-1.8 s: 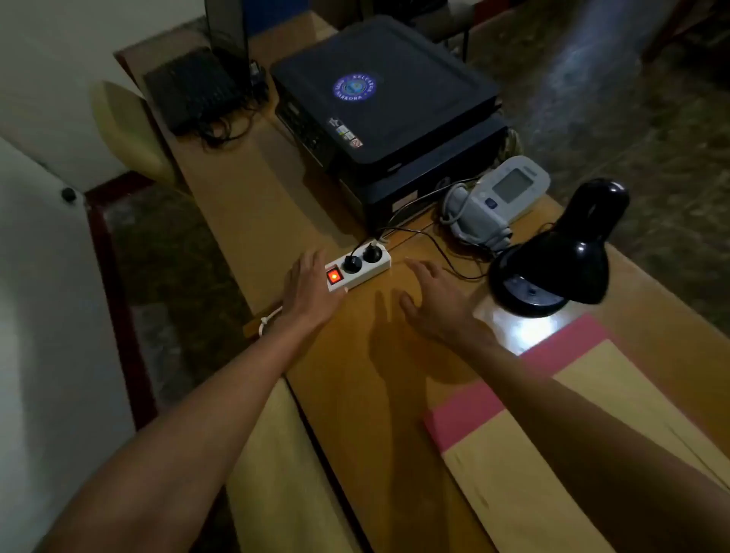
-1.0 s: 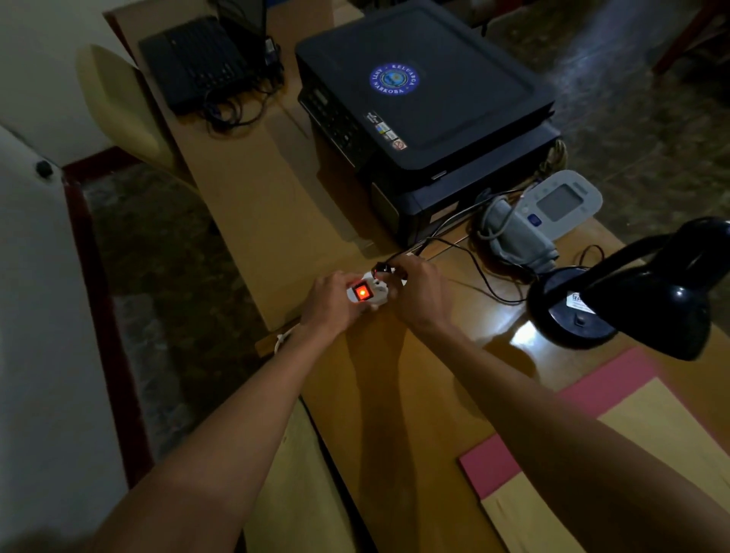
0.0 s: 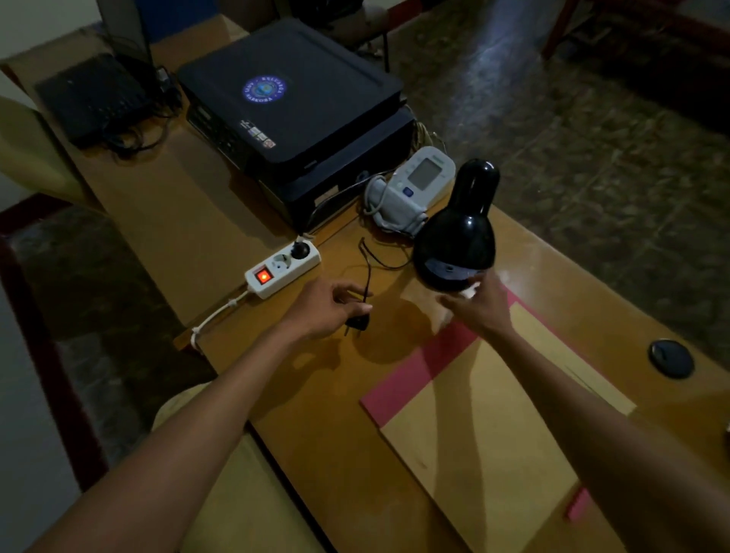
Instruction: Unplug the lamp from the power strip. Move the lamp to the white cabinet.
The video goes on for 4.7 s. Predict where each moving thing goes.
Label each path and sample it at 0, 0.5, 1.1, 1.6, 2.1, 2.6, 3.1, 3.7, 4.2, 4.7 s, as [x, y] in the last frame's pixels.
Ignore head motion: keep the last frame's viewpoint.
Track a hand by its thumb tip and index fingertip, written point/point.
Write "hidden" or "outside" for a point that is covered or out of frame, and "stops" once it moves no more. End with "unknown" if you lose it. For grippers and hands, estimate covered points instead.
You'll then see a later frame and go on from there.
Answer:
black desk lamp: [457, 234] [457, 230] [451, 225] [469, 215] [581, 320] hidden hidden hidden hidden hidden
black lamp plug with cord: [358, 319] [373, 324] [386, 332] [371, 327] [338, 369] outside hidden hidden hidden hidden
left hand: [370, 307]/[372, 293] [379, 310]/[381, 299] [391, 320]/[392, 308] [375, 316]/[376, 300] [348, 356]/[362, 331] outside unknown
right hand: [438, 300]/[465, 272] [433, 289]/[469, 227] [433, 283]/[460, 227] [433, 288]/[471, 235] [444, 385]/[522, 317] outside unknown

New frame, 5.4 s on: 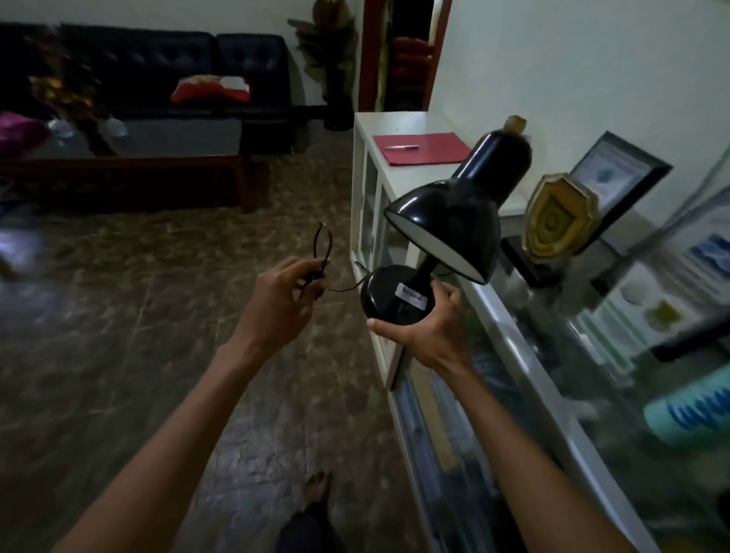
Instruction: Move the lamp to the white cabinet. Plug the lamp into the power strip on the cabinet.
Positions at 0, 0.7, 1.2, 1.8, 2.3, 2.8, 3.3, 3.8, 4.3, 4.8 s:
black desk lamp: [445, 228] [475, 95] [492, 124] [486, 139] [496, 150] [500, 155] [498, 150] [485, 122] stops
black lamp plug with cord: [310, 277] [381, 95] [442, 96] [455, 81] [493, 71] [498, 77] [506, 74] [567, 53] [510, 122] [478, 172]
left hand: [325, 284]/[326, 264] [384, 93]/[389, 83] [446, 94]/[454, 90] [459, 76]/[468, 74] [498, 64]/[507, 63] [503, 71]/[513, 70] [512, 68]/[519, 67] [573, 41]/[581, 42] [518, 114]/[527, 117] [502, 148]/[480, 153]
right hand: [371, 323]/[422, 277] [416, 147]/[453, 139] [443, 165]/[483, 168] [446, 175]/[487, 186] [456, 182]/[496, 189] [464, 184]/[506, 191] [467, 177]/[504, 188] [571, 51]/[589, 48] [504, 120]/[518, 115] [477, 171]/[486, 164]

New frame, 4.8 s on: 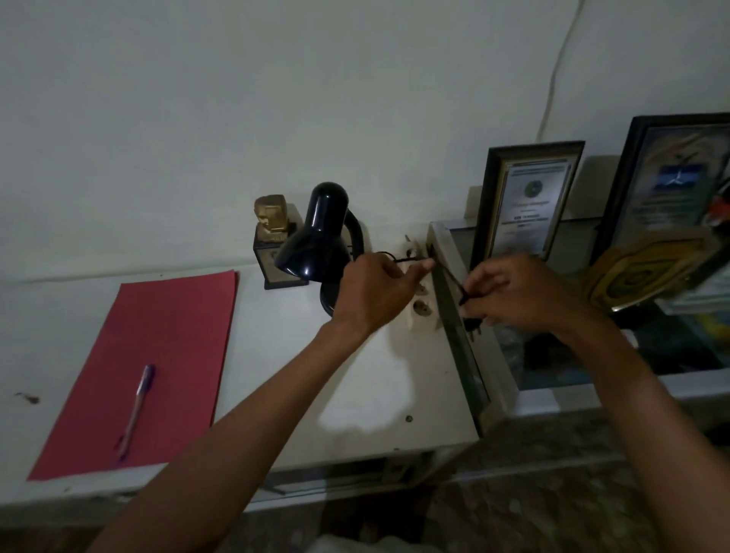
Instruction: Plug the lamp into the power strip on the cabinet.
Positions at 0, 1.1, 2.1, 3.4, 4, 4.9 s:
black lamp plug with cord: [471, 316] [451, 278] [437, 293] [420, 286] stops
left hand: [425, 260]/[402, 291] [393, 310]/[396, 320] [363, 321]/[369, 329] [369, 301]/[369, 300] [373, 294]/[375, 300] [365, 297]/[366, 303]
right hand: [458, 314]/[460, 297] [437, 273]/[443, 271] [429, 283]/[431, 280] [414, 285]/[430, 288] [413, 283]/[434, 280] [425, 288]/[422, 287]

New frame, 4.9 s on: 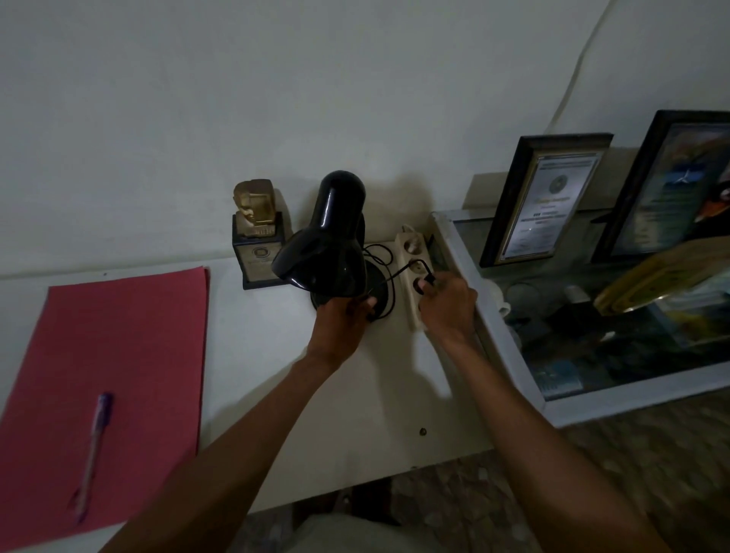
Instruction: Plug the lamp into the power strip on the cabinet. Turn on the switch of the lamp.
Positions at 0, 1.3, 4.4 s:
left hand: [369, 300]/[368, 305] [353, 318]/[334, 293] [318, 362]/[299, 334]
right hand: [432, 288]/[427, 286] [365, 304]/[363, 300] [349, 354]/[357, 303]

